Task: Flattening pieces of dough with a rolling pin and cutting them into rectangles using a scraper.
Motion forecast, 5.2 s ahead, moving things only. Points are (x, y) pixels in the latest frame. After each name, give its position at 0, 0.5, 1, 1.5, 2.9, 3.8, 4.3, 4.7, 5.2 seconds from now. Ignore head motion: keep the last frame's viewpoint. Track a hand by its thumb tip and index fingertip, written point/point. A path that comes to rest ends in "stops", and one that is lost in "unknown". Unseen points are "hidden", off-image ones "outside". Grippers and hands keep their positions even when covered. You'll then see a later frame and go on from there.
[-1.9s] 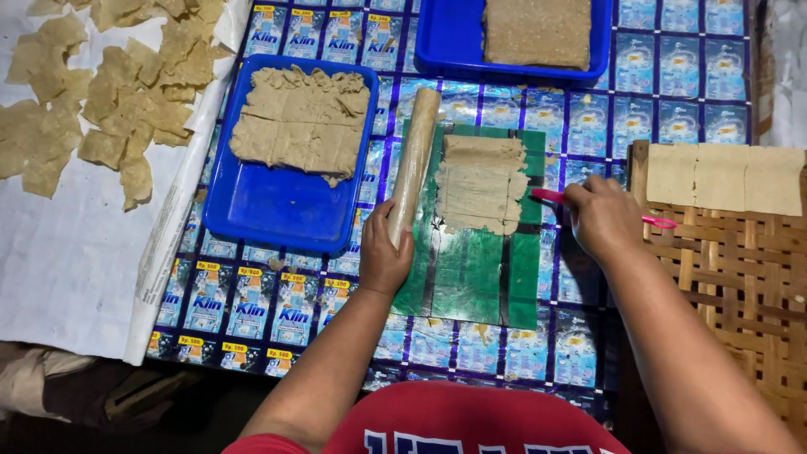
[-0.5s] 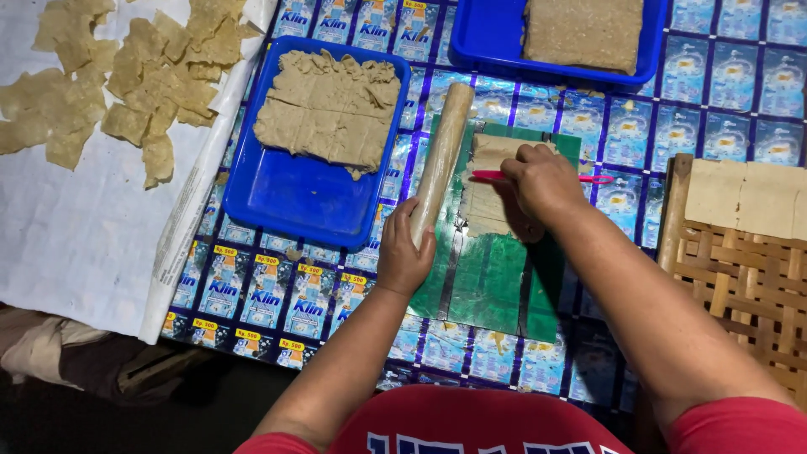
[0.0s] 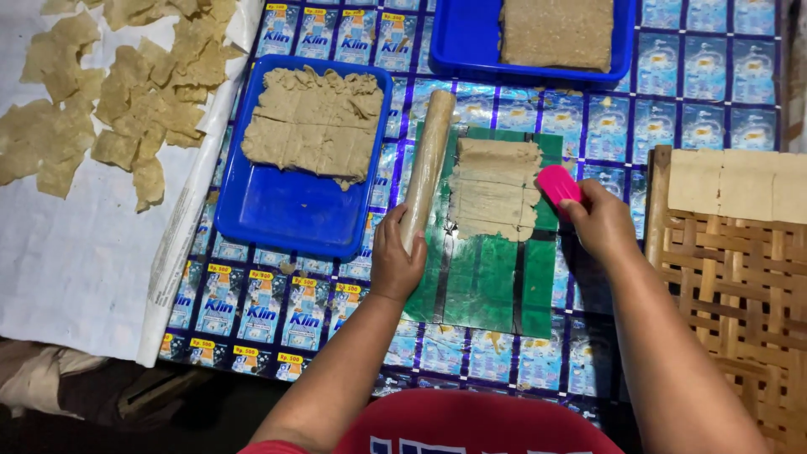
pink plastic scraper: (583, 212) (592, 204) (587, 232) (556, 265) (569, 238) (573, 228) stops
thin dough rectangle: (490, 203) (490, 203) (490, 203) (490, 203) (460, 177) (711, 283) outside outside outside
left hand: (419, 234)/(406, 209) (419, 232)/(406, 208) (420, 233)/(407, 208) (421, 233)/(410, 205) (459, 177)/(455, 177) (648, 261)/(637, 266) (642, 307)/(645, 294) (632, 306)/(636, 294) (643, 317)/(645, 303)
right hand: (565, 206)/(572, 196) (571, 197)/(568, 187) (569, 223)/(570, 211) (548, 263)/(549, 251) (538, 253)/(541, 226) (725, 285)/(730, 270) outside outside outside

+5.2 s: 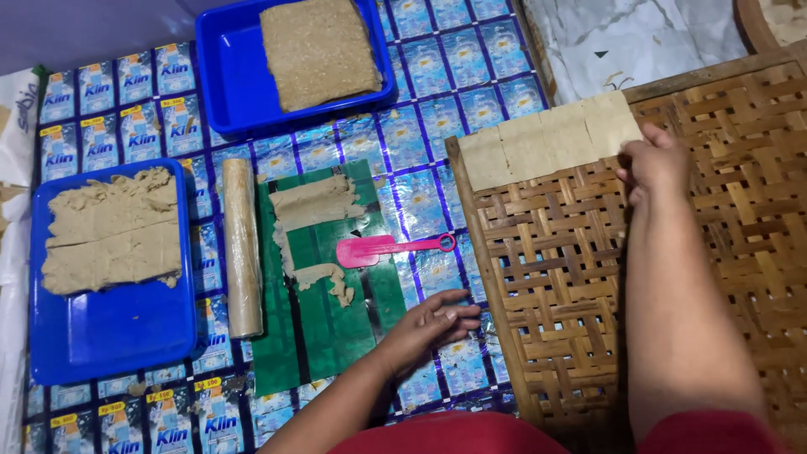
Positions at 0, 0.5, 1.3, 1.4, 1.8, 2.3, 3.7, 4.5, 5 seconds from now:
wooden rolling pin: (241, 247) (241, 247) (233, 238) (234, 238) (232, 234) (225, 234) (244, 254) (319, 192) (321, 203)
pink plastic scraper: (395, 247) (387, 247) (331, 240) (320, 276) (415, 204) (419, 213) stops
ragged sheet of dough: (314, 203) (314, 203) (314, 203) (314, 203) (314, 203) (315, 204) (287, 205) hidden hidden
thin dough rectangle: (612, 124) (592, 124) stops
left hand: (453, 312)/(466, 293) (290, 303)/(291, 286) (258, 309)/(257, 285) (258, 309)/(256, 284) (265, 298)/(265, 274) (301, 214)/(299, 187) (234, 304)/(209, 274) (283, 222)/(268, 189) (293, 214)/(269, 197)
right hand: (626, 148)/(649, 131) (390, 255)/(371, 242) (336, 246)/(337, 243) (321, 279)/(322, 274) (421, 207)/(427, 200) (335, 201)/(319, 182) (306, 244)/(269, 212) (337, 201)/(344, 166) (334, 214)/(352, 185)

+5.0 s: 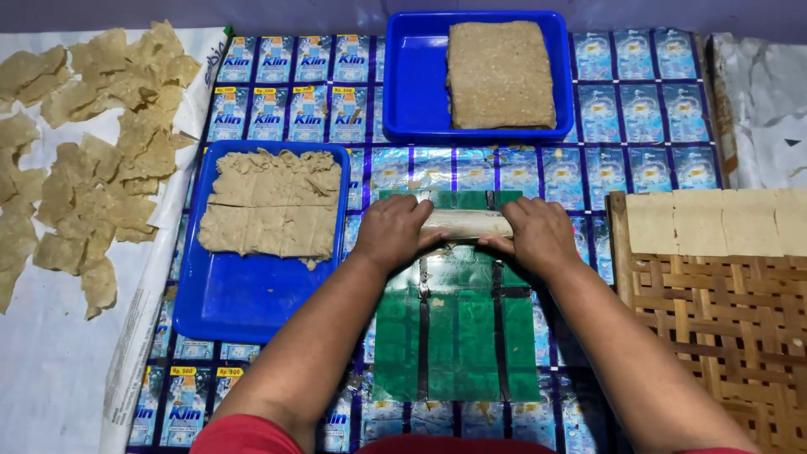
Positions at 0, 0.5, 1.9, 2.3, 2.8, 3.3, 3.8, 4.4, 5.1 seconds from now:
wooden rolling pin: (464, 224) (461, 231) (456, 247) (454, 259) (452, 239) (449, 263) (450, 287) (449, 255) (449, 277)
ragged sheet of dough: hidden hidden (451, 237) (451, 237) (452, 254) (446, 249) (449, 261) stops
left hand: (447, 231)/(425, 209) (423, 213)/(411, 215) (414, 231)/(413, 198) (419, 257)/(414, 224) (405, 205)/(402, 169) (409, 250)/(404, 221) (411, 300)/(405, 264) (414, 228)/(406, 198) (409, 266)/(405, 234)
right hand: (482, 241)/(505, 216) (494, 215)/(512, 221) (485, 221)/(493, 184) (483, 244)/(496, 205) (476, 197)/(489, 158) (478, 243)/(492, 209) (474, 297)/(503, 257) (478, 234)/(493, 200) (480, 259)/(494, 223)

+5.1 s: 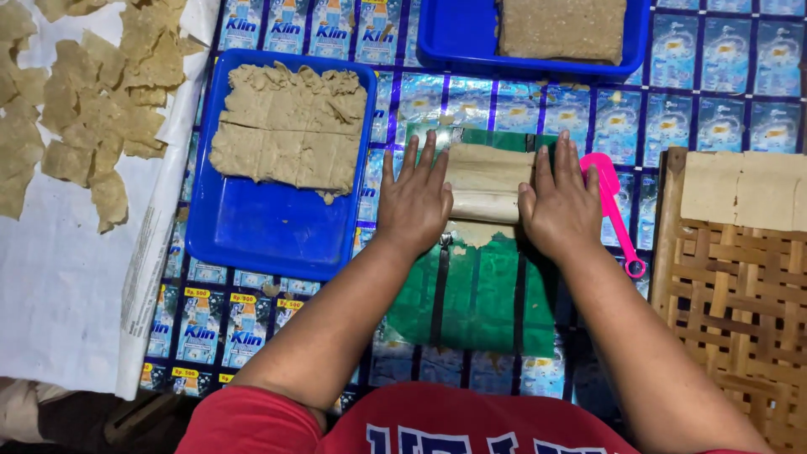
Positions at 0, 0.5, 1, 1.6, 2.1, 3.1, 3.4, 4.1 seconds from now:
wooden rolling pin: (485, 206) (479, 236) (492, 191) (488, 197) (476, 235) (490, 183) (480, 211) (473, 203)
ragged sheet of dough: (485, 189) (491, 193) (490, 194) (488, 199) (491, 195) (488, 208) (486, 193) (490, 196)
left hand: (447, 187)/(445, 153) (443, 253)/(444, 213) (459, 162)/(455, 127) (454, 169)/(449, 133) (443, 260)/(443, 221) (461, 150)/(450, 110) (459, 225)/(453, 187) (443, 252)/(416, 225)
right hand: (523, 187)/(543, 150) (509, 257)/(544, 211) (527, 165)/(545, 123) (523, 171)/(536, 129) (514, 252)/(544, 209) (519, 147)/(541, 103) (509, 216)/(528, 172) (595, 199)/(625, 193)

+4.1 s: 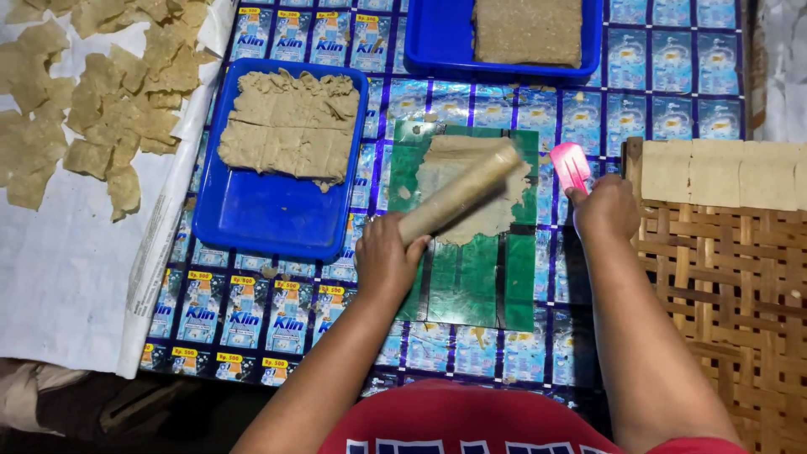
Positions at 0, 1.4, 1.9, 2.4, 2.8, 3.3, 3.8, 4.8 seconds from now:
wooden rolling pin: (454, 198) (388, 182) stops
pink plastic scraper: (588, 199) (500, 260) (504, 219) (440, 276) (439, 273) (441, 224) (574, 231) (526, 223)
left hand: (427, 246)/(402, 220) (405, 247)/(400, 217) (408, 248)/(402, 219) (408, 251)/(400, 220) (408, 252)/(400, 221) (407, 253)/(400, 222) (404, 253)/(396, 220) (402, 248)/(398, 218)
right hand: (570, 198)/(596, 192) (499, 241)/(511, 237) (505, 202)/(518, 198) (440, 261)/(451, 259) (440, 255)/(451, 253) (443, 209)/(455, 204) (556, 230)/(558, 224) (506, 226)/(508, 227)

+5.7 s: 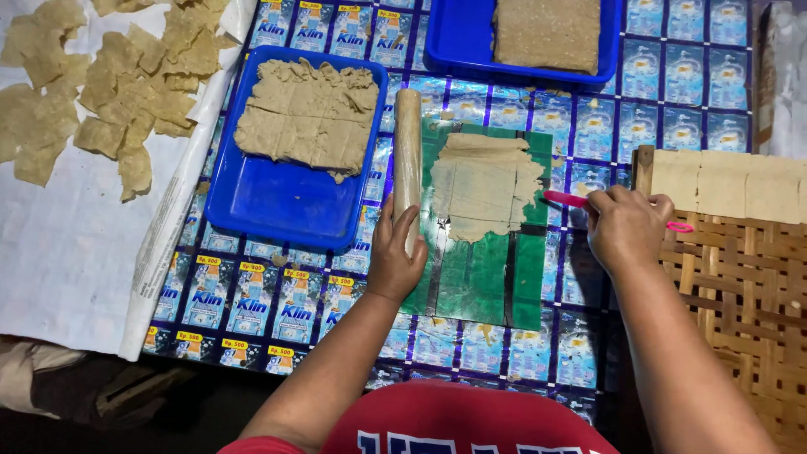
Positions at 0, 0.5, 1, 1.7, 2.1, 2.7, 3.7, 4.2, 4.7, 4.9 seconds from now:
pink plastic scraper: (615, 212) (599, 188) (561, 182) (545, 181) (579, 213) (567, 240) (537, 275) (523, 273) (560, 278) (551, 249)
left hand: (419, 241)/(416, 207) (419, 238)/(420, 208) (418, 239)/(419, 207) (417, 239)/(416, 208) (419, 237)/(419, 206) (420, 239)/(418, 208) (425, 237)/(420, 206) (425, 237)/(421, 206) (473, 241)/(465, 201) (514, 248)/(499, 191)
right hand: (590, 210)/(593, 202) (577, 187)/(577, 190) (536, 181)/(542, 186) (529, 178)/(532, 172) (566, 214)/(566, 206) (553, 236)/(556, 226) (530, 266)/(531, 265) (519, 266)/(523, 270) (545, 269)/(535, 254) (531, 237)/(526, 230)

